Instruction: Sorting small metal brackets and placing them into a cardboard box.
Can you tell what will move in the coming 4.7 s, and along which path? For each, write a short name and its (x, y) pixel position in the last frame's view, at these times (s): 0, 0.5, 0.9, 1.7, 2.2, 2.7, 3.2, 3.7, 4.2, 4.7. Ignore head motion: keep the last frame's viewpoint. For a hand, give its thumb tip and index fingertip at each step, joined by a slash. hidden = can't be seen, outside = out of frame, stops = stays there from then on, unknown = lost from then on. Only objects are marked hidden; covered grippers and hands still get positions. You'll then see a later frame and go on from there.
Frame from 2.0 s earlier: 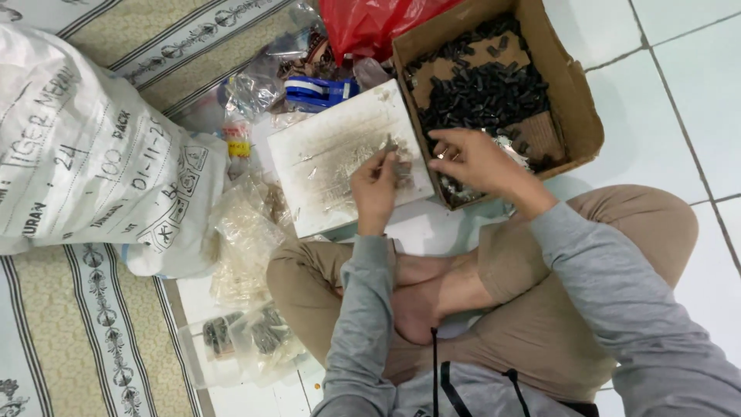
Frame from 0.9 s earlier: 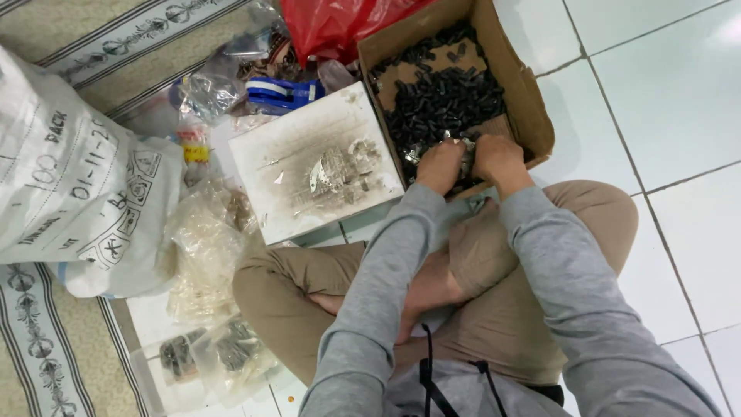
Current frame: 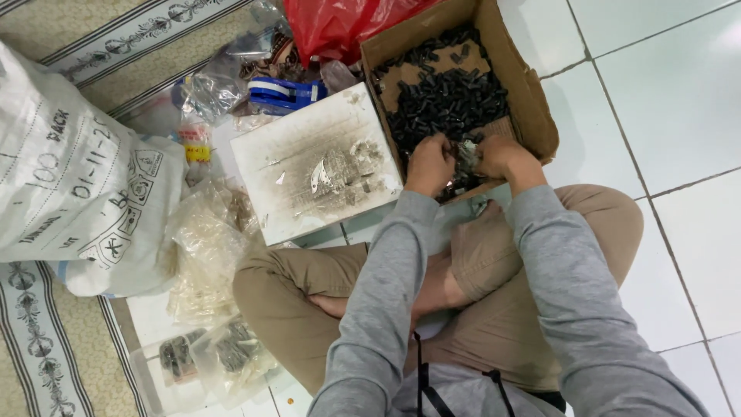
bunch of silver metal brackets: (465, 153) (459, 156) (460, 156) (457, 145) (462, 150) (448, 138) (335, 154) (329, 165) (331, 160) (323, 168)
left hand: (447, 157)/(447, 150) (452, 154)/(453, 148) (449, 150)/(444, 142) (440, 149)/(444, 148) (448, 145)/(451, 144) (440, 145)/(441, 134) (326, 171)/(322, 145) (303, 175)/(297, 148) (341, 159)/(334, 141) (458, 153)/(465, 142)
right hand: (479, 167)/(478, 152) (463, 161)/(471, 147) (467, 152)/(461, 157) (462, 154)/(462, 156) (456, 134)/(457, 142) (442, 137)/(451, 147) (328, 155)/(343, 143) (332, 165)/(330, 164) (487, 122)/(482, 120) (484, 152)/(490, 154)

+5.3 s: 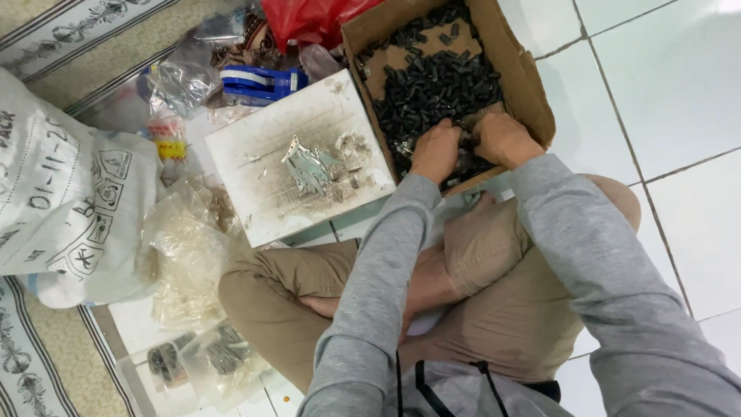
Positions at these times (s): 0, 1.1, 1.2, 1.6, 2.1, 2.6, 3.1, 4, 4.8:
bunch of silver metal brackets: hidden hidden hidden hidden hidden (452, 143) (468, 145) (459, 140) (330, 156)
left hand: (449, 142)/(455, 143) (446, 152)/(448, 142) (444, 152)/(444, 146) (434, 150)/(437, 138) (439, 140)/(444, 136) (433, 134)/(437, 126) (448, 144)/(451, 148) (451, 144)/(454, 143) (328, 162)/(325, 156)
right hand: (478, 145)/(481, 141) (477, 135)/(481, 137) (475, 129)/(477, 135) (482, 129)/(483, 137) (480, 143)/(481, 145) (469, 138)/(481, 131) (490, 132)/(490, 126) (478, 146)/(487, 148) (339, 163)/(343, 161)

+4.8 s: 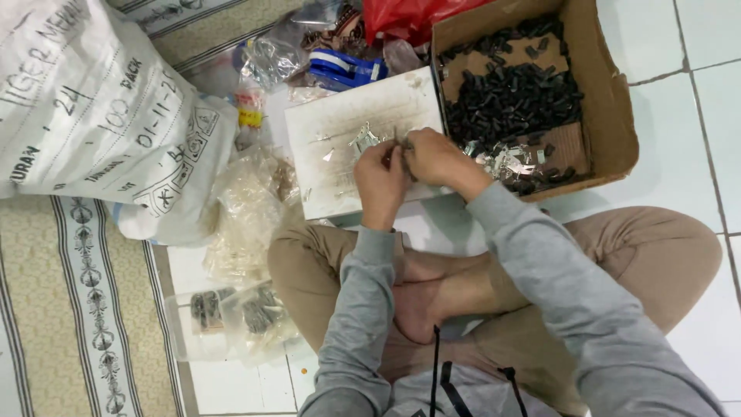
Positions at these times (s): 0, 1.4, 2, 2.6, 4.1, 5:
bunch of silver metal brackets: hidden hidden (517, 152) (515, 150) (391, 136) hidden
left hand: (399, 147)/(396, 142) (491, 146)/(493, 153) (497, 150)/(497, 152) (512, 139)/(520, 136) (426, 143)/(429, 132) (487, 139)/(494, 136)
right hand: (406, 152)/(408, 152) (537, 153)/(532, 160) (538, 151)/(534, 144) (526, 145)/(527, 139) (509, 168)/(511, 161) (526, 156)/(522, 150)

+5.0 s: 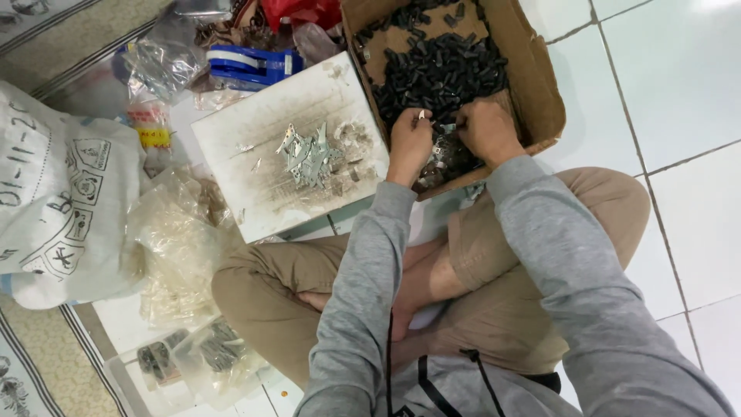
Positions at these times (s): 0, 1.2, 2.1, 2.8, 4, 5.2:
flat silver metal bracket: (420, 117) (415, 113) (315, 131) hidden hidden hidden
left hand: (423, 119)/(430, 115) (421, 114)/(431, 106) (314, 151)/(308, 120) (336, 165)/(335, 154) (325, 159)/(323, 148) (448, 132)/(459, 121)
right hand: (464, 128)/(459, 122) (466, 130)/(467, 126) (437, 133)/(439, 126) (434, 175)/(438, 138) (461, 141)/(480, 121) (485, 131)/(479, 129)

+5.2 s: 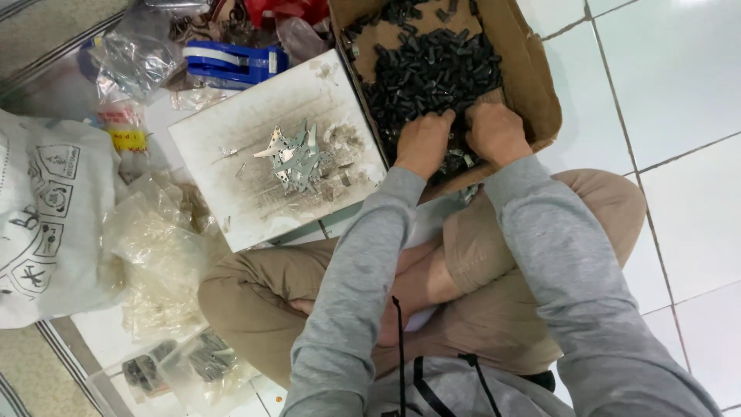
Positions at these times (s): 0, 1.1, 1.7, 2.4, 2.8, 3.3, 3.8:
left hand: (439, 131)/(450, 120) (429, 141)/(435, 137) (442, 138)/(448, 134) (402, 129)/(414, 123) (408, 127)/(412, 135) stops
right hand: (476, 130)/(470, 128) (452, 141)/(448, 135) (458, 121)/(456, 124) (439, 144)/(440, 141) (455, 131)/(455, 134) (468, 128)/(469, 131) (461, 139)/(467, 137)

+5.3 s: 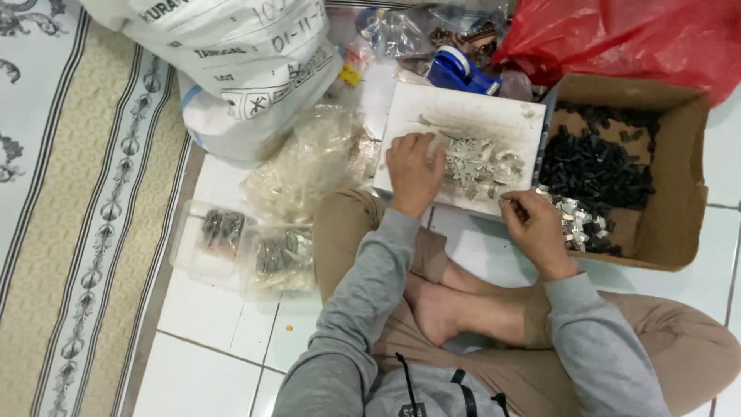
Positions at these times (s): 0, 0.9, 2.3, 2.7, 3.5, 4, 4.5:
small clear plastic bag: hidden (268, 135) (404, 217) (414, 211) (408, 182) (405, 140) (423, 148)
left hand: (442, 150)/(435, 139) (259, 161)/(264, 159) (414, 254)/(415, 252) (401, 241)/(402, 237) (398, 212)/(393, 198) (399, 173)/(397, 168) (431, 172)/(430, 159)
right hand: (503, 204)/(502, 197) (495, 212)/(496, 208) (422, 254)/(429, 224) (425, 246)/(422, 239) (417, 221)/(418, 186) (442, 179)/(458, 139) (470, 168)/(477, 144)

